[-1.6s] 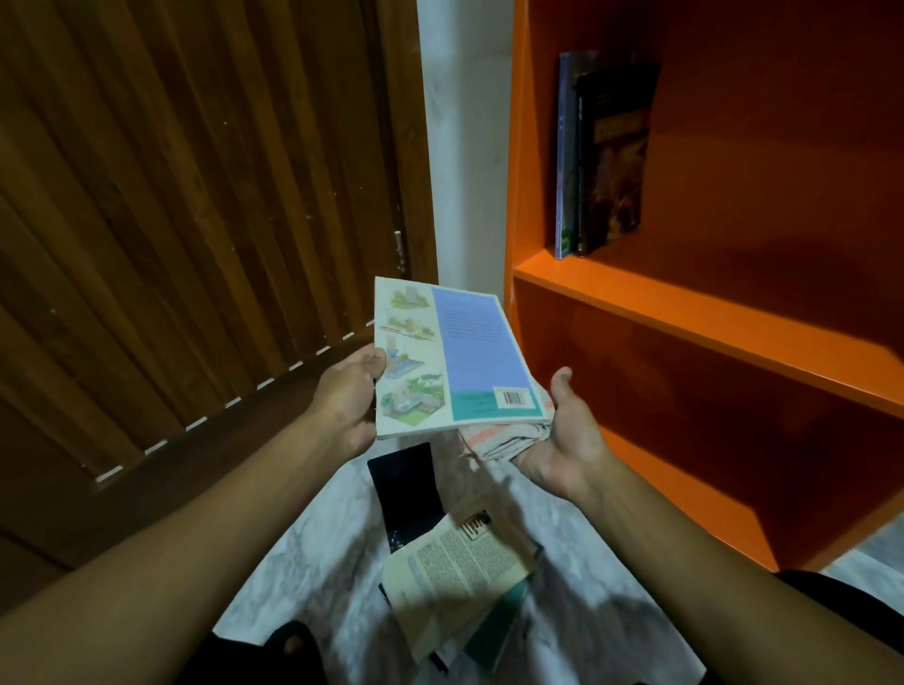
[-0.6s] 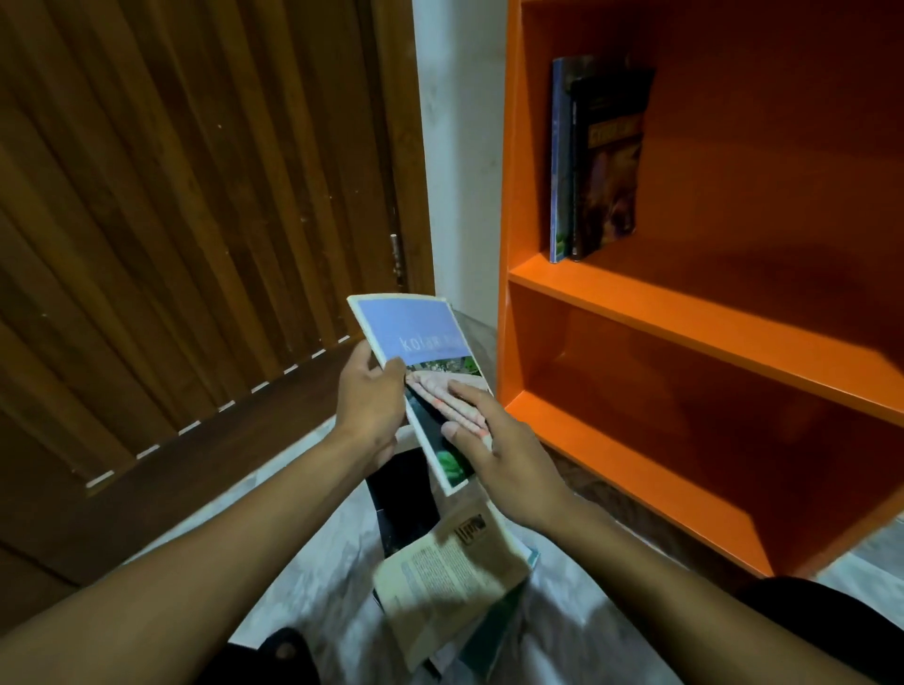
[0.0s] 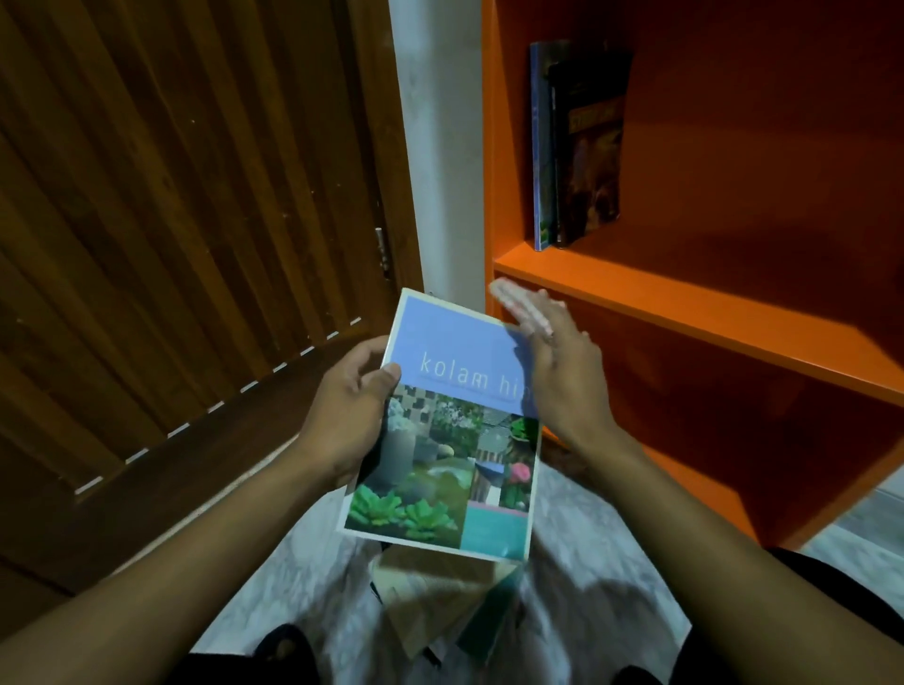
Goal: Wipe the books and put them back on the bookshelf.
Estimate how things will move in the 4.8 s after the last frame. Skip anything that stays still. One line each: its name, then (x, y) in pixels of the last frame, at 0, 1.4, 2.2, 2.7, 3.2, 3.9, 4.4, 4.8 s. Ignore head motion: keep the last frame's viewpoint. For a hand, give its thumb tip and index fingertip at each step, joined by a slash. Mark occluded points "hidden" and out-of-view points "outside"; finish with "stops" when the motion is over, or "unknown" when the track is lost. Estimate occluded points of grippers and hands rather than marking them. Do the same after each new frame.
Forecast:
blue "kolam hias" book: (452, 421) (451, 462) (389, 357) (436, 344) (441, 323) (568, 168) (590, 153) (582, 156)
white cloth with orange stripes: (520, 305) (486, 344) (423, 481) (491, 444) (513, 406) (650, 264) (695, 240) (695, 252)
left hand: (391, 362)/(410, 342) (431, 386)/(452, 365) (309, 324)/(318, 302) (364, 307)/(383, 280) (364, 344)/(371, 345) (526, 190)/(526, 198) (559, 197)/(568, 184) (556, 179)/(542, 170)
right hand: (530, 326)/(521, 294) (465, 366)/(466, 326) (433, 441)/(418, 442) (487, 384)/(503, 396) (517, 340)/(522, 354) (675, 233)/(660, 239) (726, 208)/(712, 207) (724, 219)/(708, 220)

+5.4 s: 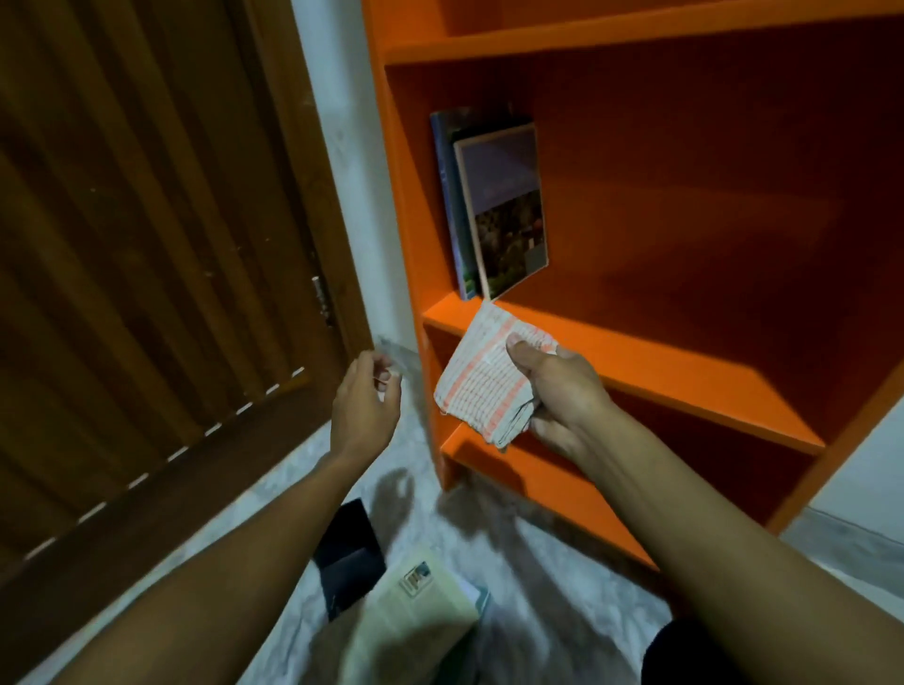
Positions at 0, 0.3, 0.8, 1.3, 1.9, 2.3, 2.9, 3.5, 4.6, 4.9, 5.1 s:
white cloth with orange stripes: (490, 374) (406, 443) (392, 461) (399, 459) (427, 459) (455, 432) (388, 414) (423, 422) (319, 502) (356, 504) (395, 510)
cream "Kompilasi Hukum Telematika" book: (398, 627) (398, 627) (357, 629) (359, 640) (314, 651) (169, 627) (223, 492) (156, 602) (151, 576) (149, 542) (149, 533)
left hand: (394, 372)/(390, 364) (352, 555)/(337, 532) (377, 674)/(342, 608) (378, 678)/(340, 618) (370, 604)/(366, 599) (306, 474)/(321, 469) (276, 421)/(304, 409) (278, 445)/(313, 459) (269, 431)/(297, 435) (254, 422)/(276, 416) (243, 417)/(266, 412)
right hand: (505, 346)/(503, 352) (415, 416)/(409, 415) (403, 431)/(392, 427) (407, 432)/(398, 427) (435, 433)/(426, 437) (461, 405)/(456, 418) (361, 467)/(345, 418) (432, 387)/(419, 376) (344, 557)/(294, 555) (365, 536)/(334, 554) (411, 508)/(393, 511)

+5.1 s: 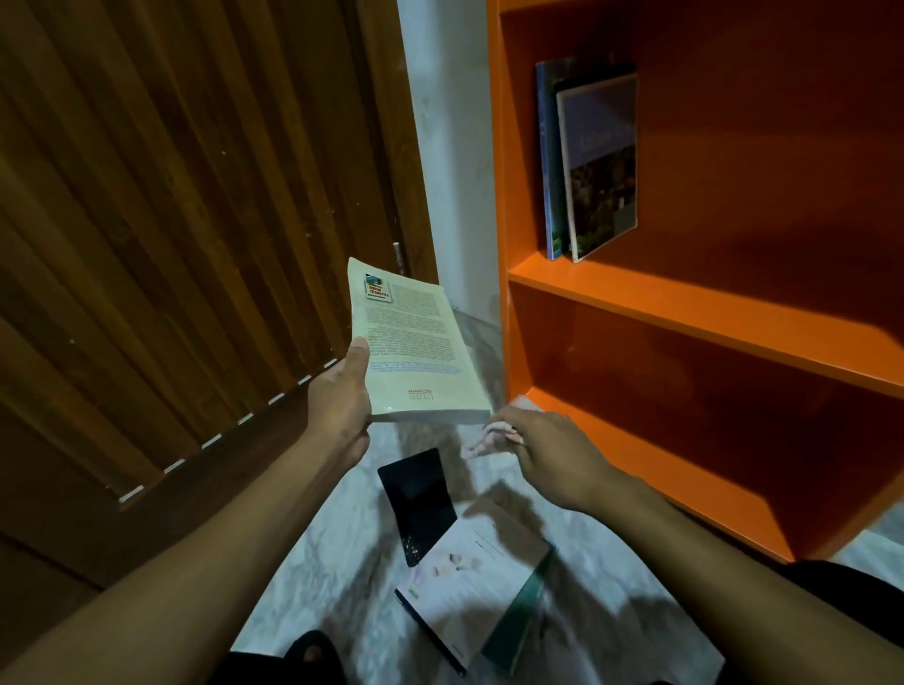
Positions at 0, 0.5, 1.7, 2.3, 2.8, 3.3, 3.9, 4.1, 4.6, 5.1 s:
white cloth with orange stripes: (494, 438) hidden (485, 367) (504, 344) (450, 468) (461, 369) (412, 490) (449, 493) (502, 460) (594, 287)
cream "Kompilasi Hukum Telematika" book: (414, 346) (486, 386) (455, 401) (462, 463) (375, 400) (450, 492) (383, 396) (374, 401) (426, 391) (506, 240)
left hand: (368, 341)/(387, 339) (431, 381)/(452, 378) (409, 331)/(417, 337) (409, 357)/(423, 359) (308, 325)/(328, 330) (423, 381)/(432, 384) (309, 340)/(318, 346) (306, 335)/(314, 339) (367, 317)/(376, 297) (471, 276)/(467, 251)
right hand: (510, 437)/(493, 439) (508, 381)/(490, 384) (478, 387)/(469, 365) (481, 383)/(476, 329) (453, 465)/(436, 465) (461, 387)/(460, 333) (418, 484)/(401, 484) (428, 452)/(433, 443) (473, 405)/(471, 389) (598, 239)/(596, 237)

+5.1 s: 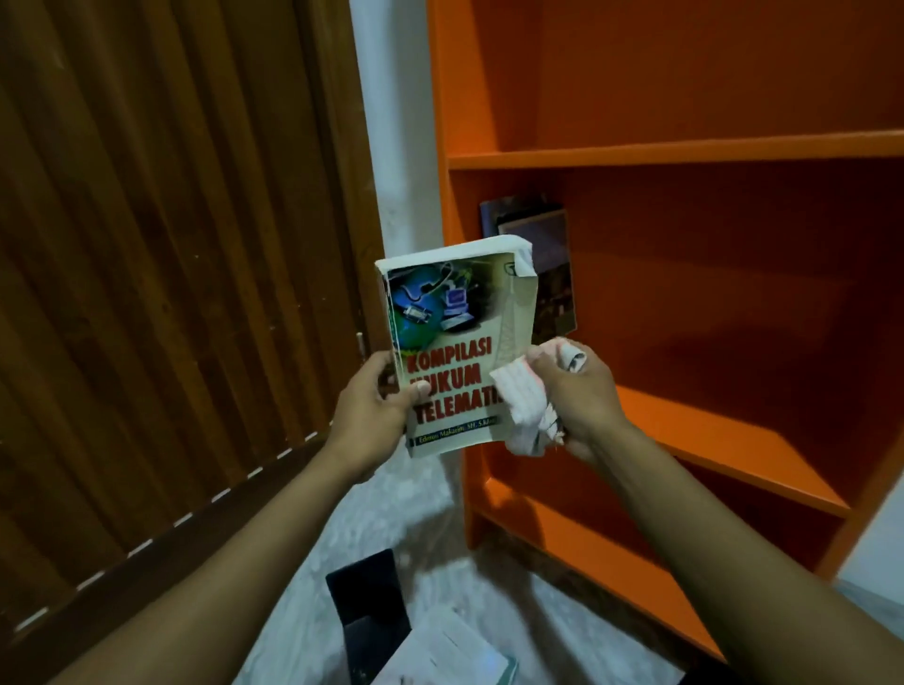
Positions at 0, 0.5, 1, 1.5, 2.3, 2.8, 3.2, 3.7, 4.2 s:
white cloth with orange stripes: (531, 397) (623, 368) (650, 368) (582, 407) (435, 509) (447, 509) (464, 496) (491, 474) (472, 431)
cream "Kompilasi Hukum Telematika" book: (456, 347) (554, 287) (574, 269) (554, 292) stops
white "Allah Mengajariku" book: (441, 655) (441, 655) (441, 655) (441, 655) outside outside (422, 661) (373, 487) (399, 516)
left hand: (422, 385)/(418, 363) (529, 317)/(519, 316) (527, 290)/(512, 292) (477, 344)/(470, 329) (414, 681)/(376, 645) outside/(389, 642) (406, 621)/(401, 626) (327, 451)/(334, 475) (353, 477)/(368, 495)
right hand: (533, 355)/(531, 354) (624, 339)/(623, 341) (654, 338)/(643, 345) (583, 370)/(590, 380) (444, 473)/(436, 485) (455, 474)/(452, 494) (475, 469)/(458, 478) (500, 450)/(491, 450) (453, 444)/(461, 416)

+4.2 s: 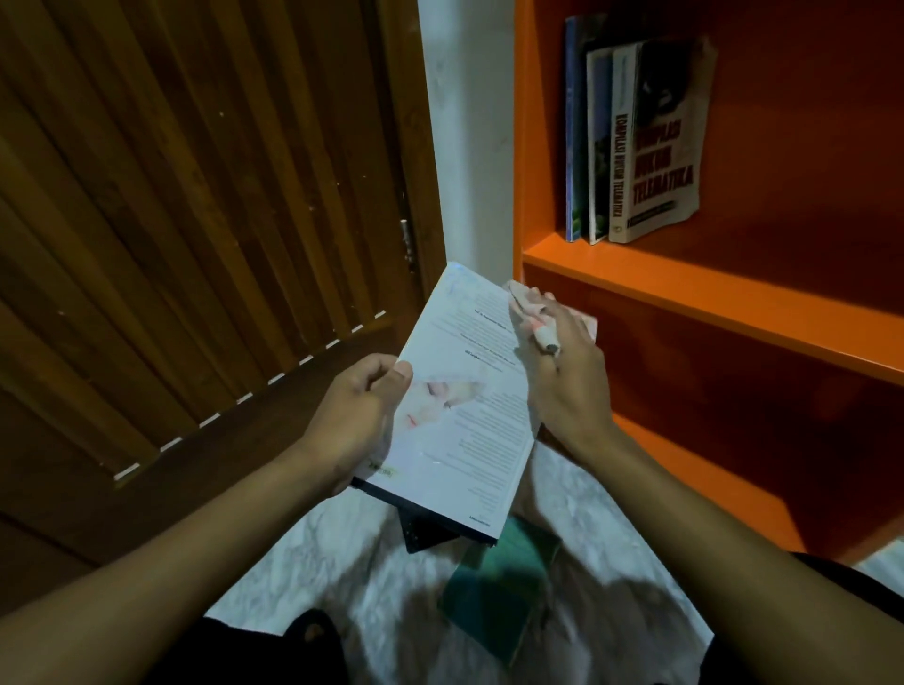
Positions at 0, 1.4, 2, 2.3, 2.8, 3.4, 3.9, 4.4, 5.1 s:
white cloth with orange stripes: (541, 315) (491, 344) (404, 479) (475, 474) (535, 373) (446, 415) (573, 334) (463, 398) (499, 369)
white "Allah Mengajariku" book: (455, 403) (483, 442) (383, 350) (376, 354) (461, 377) (427, 363) (443, 448) (420, 416) (391, 465)
left hand: (408, 358)/(424, 378) (446, 381)/(454, 404) (327, 340)/(345, 344) (314, 349)/(337, 352) (420, 350)/(390, 303) (394, 340)/(397, 323) (378, 342)/(399, 351) (346, 323)/(369, 325) (347, 354)/(366, 361)
right hand: (519, 327)/(528, 299) (471, 382)/(467, 323) (417, 474)/(394, 469) (491, 417)/(473, 425) (479, 378)/(488, 353) (427, 447)/(438, 367) (613, 292)/(569, 306) (464, 443)/(432, 403) (507, 344)/(483, 356)

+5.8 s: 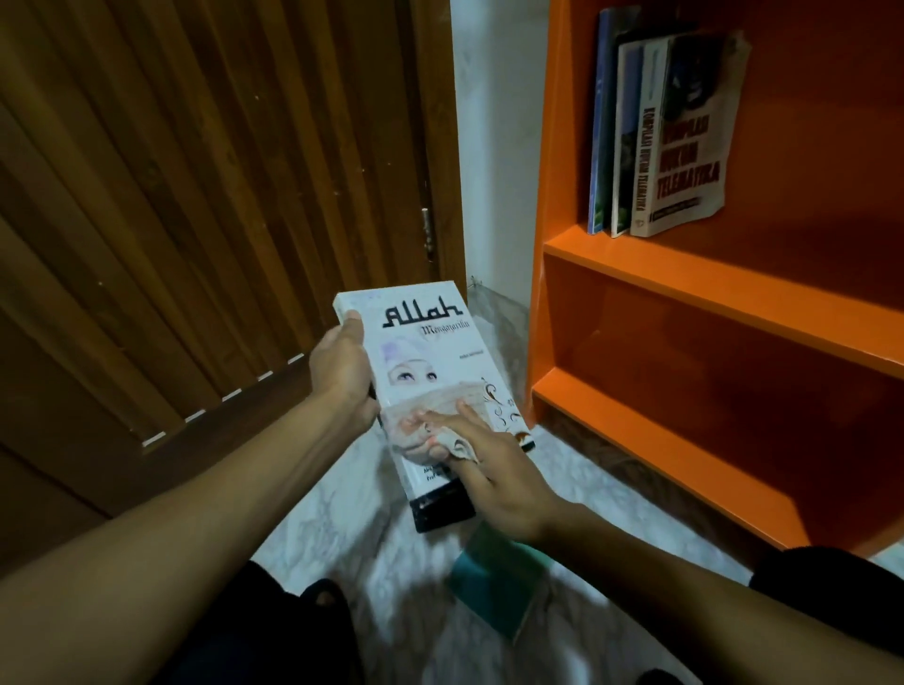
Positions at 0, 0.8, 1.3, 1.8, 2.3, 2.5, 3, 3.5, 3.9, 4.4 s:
white cloth with orange stripes: (438, 422) (515, 444) (600, 297) (754, 192) (824, 216) (828, 224) (691, 292) (529, 390) (516, 391) (528, 381)
white "Allah Mengajariku" book: (428, 381) (424, 370) (479, 242) (671, 138) (697, 133) (698, 129) (686, 174) stops
teal green book: (499, 578) (499, 578) (499, 578) (499, 578) (499, 578) (499, 578) (499, 578) (499, 578) (516, 533) (529, 524)
left hand: (358, 313)/(375, 318) (351, 274)/(375, 283) (451, 281)/(440, 243) (626, 165)/(622, 147) (671, 133)/(643, 141) (654, 158)/(620, 146) (595, 214)/(589, 199) (466, 455)/(457, 446) (488, 560)/(465, 545) (487, 539)/(487, 527)
right hand: (440, 446)/(419, 416) (482, 401)/(480, 391) (580, 255)/(576, 240) (777, 115)/(785, 117) (843, 151)/(852, 147) (844, 161)/(850, 162) (688, 245)/(694, 250) (525, 340)/(531, 361) (517, 354)/(516, 363) (536, 347)/(527, 356)

